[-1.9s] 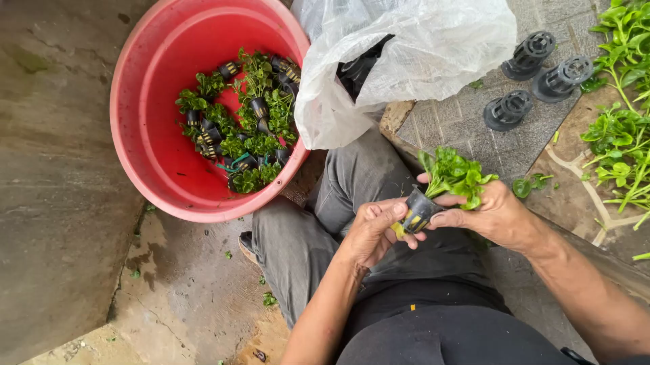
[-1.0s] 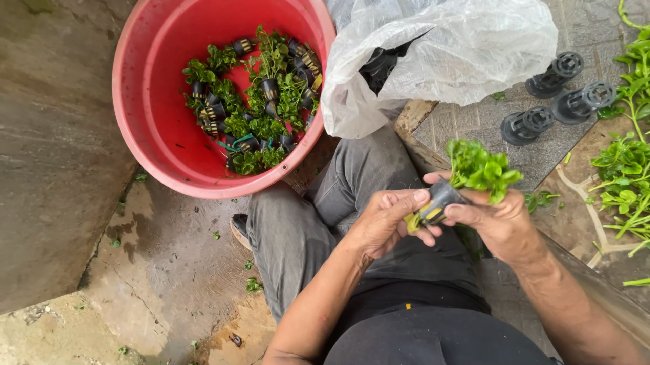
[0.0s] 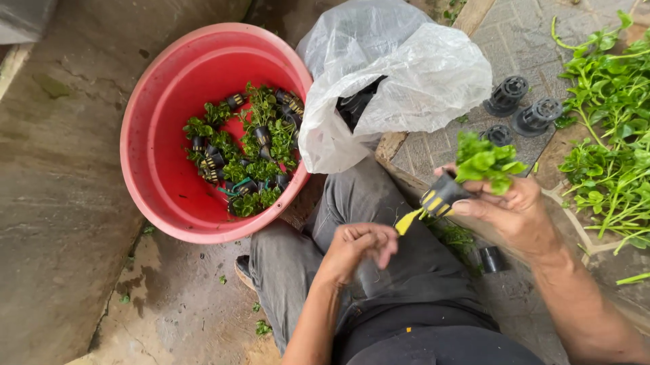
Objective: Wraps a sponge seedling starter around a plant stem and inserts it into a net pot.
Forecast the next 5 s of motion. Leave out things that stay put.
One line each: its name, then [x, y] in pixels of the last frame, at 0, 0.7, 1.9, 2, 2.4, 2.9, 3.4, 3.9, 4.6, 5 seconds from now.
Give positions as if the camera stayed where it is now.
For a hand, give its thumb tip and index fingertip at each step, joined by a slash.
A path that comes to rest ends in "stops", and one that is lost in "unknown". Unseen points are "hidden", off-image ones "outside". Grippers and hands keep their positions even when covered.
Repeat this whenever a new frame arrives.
black net pot with seedling and yellow wick: [454, 187] [398, 227] [241, 226] [198, 186] [232, 157] stops
empty black net pot: [493, 260] [493, 260] [493, 260] [493, 260] [493, 260] [493, 260] [493, 260] [508, 257] [502, 196] [460, 186]
translucent white plastic bag: [381, 86] [381, 86] [381, 86] [381, 86] [381, 86] [381, 86] [381, 86] [381, 86] [399, 95] [394, 100]
left hand: [383, 237]/[393, 234] [388, 251]/[384, 226] [290, 224]/[273, 205] [260, 200]/[190, 186] [295, 217]/[270, 194] [301, 222]/[273, 187] [301, 221]/[276, 186] [391, 205]/[401, 189] [403, 139]/[412, 97] [316, 211]/[316, 201]
right hand: [461, 209]/[450, 173] [394, 261]/[386, 237] [430, 260]/[427, 244] [479, 244]/[475, 231] [446, 236]/[434, 212] [439, 222]/[438, 209] [443, 236]/[442, 220] [522, 270]/[523, 263] [514, 204]/[540, 172] [450, 189]/[474, 168]

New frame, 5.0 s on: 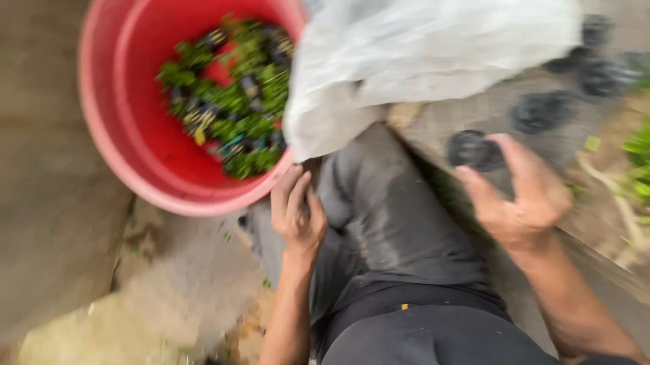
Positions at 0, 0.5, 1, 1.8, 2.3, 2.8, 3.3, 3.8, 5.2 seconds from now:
empty black net pot: [474, 151] [460, 120] [470, 120] [528, 132] [545, 138] [573, 141] stops
translucent white plastic bag: [406, 61] [406, 61] [406, 61] [406, 61] [406, 61] [406, 61] [395, 22] [440, 23] [488, 40]
left hand: [306, 183]/[306, 172] [262, 159]/[257, 153] [265, 154]/[245, 141] [274, 150]/[262, 146] unknown
right hand: [466, 165]/[501, 140] [452, 135]/[486, 104] [463, 134]/[495, 107] [499, 147]/[558, 116] [518, 151]/[568, 122] [522, 149]/[579, 125] [618, 221]/[648, 215] outside outside

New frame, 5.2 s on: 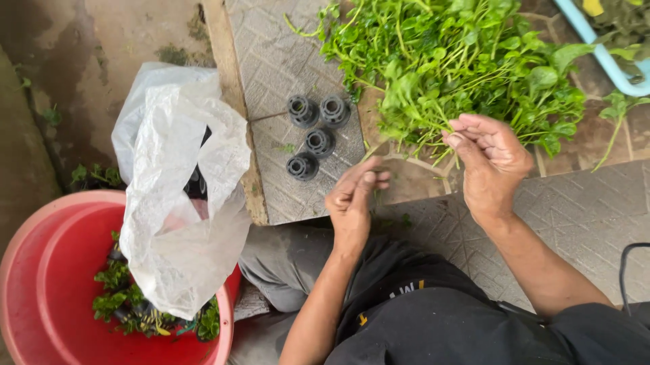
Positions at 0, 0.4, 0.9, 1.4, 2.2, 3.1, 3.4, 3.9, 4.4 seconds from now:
leafy green sprig: [406, 112] [384, 124] [358, 127] [348, 126] [359, 124] [349, 131] [343, 122] [299, 114] [323, 135]
short green cutting: hidden hidden [390, 153] [380, 155] [371, 143] [373, 156] [377, 163] [375, 213] [391, 139]
left hand: [379, 175]/[387, 162] [387, 158]/[390, 160] [369, 170]/[375, 158] [367, 174]/[368, 167] [352, 172]/[351, 166] [351, 167]/[355, 165] [350, 165]/[357, 162] [312, 151]/[318, 147] [343, 166]/[345, 162]
right hand: [451, 137]/[459, 121] [409, 162]/[410, 148] [394, 172]/[391, 161] [385, 174]/[385, 163] [375, 180]/[368, 171] [369, 179]/[361, 162] [373, 170]/[368, 154] [378, 215]/[369, 209] [388, 153]/[382, 143]

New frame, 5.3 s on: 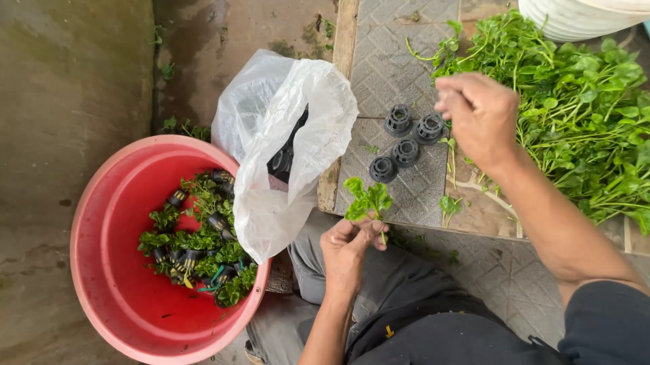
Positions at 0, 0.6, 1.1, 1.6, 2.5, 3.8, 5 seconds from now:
leafy green sprig: [369, 203] [359, 274] [315, 251] [321, 243] [335, 249] [325, 259] outside
small green sprig: hidden hidden [376, 226] [321, 274] [371, 261] [353, 276] outside
left hand: [375, 224]/[377, 219] [365, 291]/[364, 294] [330, 272]/[327, 270] [321, 282]/[314, 274] [351, 271]/[348, 266] [346, 287]/[342, 278] outside
right hand: [453, 83]/[443, 68] outside [381, 210]/[375, 206] [328, 278]/[323, 261] [369, 269]/[363, 257] [363, 276]/[357, 273] [349, 168]/[341, 170]

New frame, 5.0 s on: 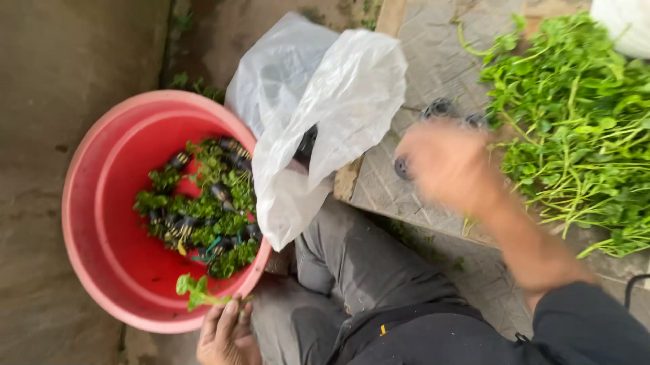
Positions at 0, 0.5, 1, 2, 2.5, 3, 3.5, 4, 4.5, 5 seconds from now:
translucent white plastic bag: [310, 122] [310, 122] [310, 122] [310, 122] [347, 104] [371, 121] stops
leafy green sprig: [197, 292] [204, 328] [203, 312] [547, 209] [538, 195] [522, 188] stops
small green sprig: [208, 297] [214, 331] [210, 316] [537, 213] [534, 202] [524, 200] stops
thin yellow wick strip: hidden hidden hidden hidden outside outside outside outside outside [627, 234]
left hand: [232, 306]/[226, 303] [233, 344]/[228, 340] [228, 326]/[227, 322] [464, 219]/[464, 203] [447, 138]/[440, 107] [402, 253]/[402, 231] [354, 265]/[353, 248] [363, 246]/[364, 232] [615, 271]/[639, 239] [541, 245]/[549, 247]

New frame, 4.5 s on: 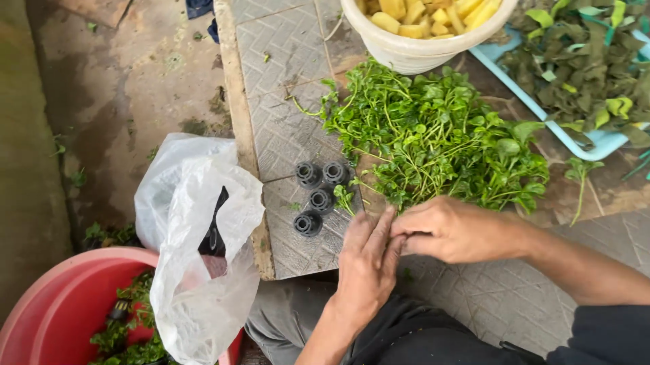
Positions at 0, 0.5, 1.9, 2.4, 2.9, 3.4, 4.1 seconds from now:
thin yellow wick strip: [465, 132] [364, 223] hidden hidden [337, 238] [354, 262] [340, 274]
yellow sponge piece: hidden hidden outside [331, 233] [323, 218] [332, 258] [317, 239]
yellow sponge piece: hidden hidden outside [319, 220] [317, 211] [327, 227] [334, 233]
left hand: [397, 236]/[388, 209] [367, 237]/[376, 232] [317, 288]/[316, 280] [318, 242]/[323, 229] [331, 247]/[330, 233] [316, 248]/[302, 220] [330, 249]/[327, 237]
right hand: [408, 240]/[397, 232] [383, 227]/[372, 214] [481, 29]/outside [340, 245]/[326, 221] [337, 235]/[333, 216] [349, 224]/[342, 218] [343, 242]/[329, 211]

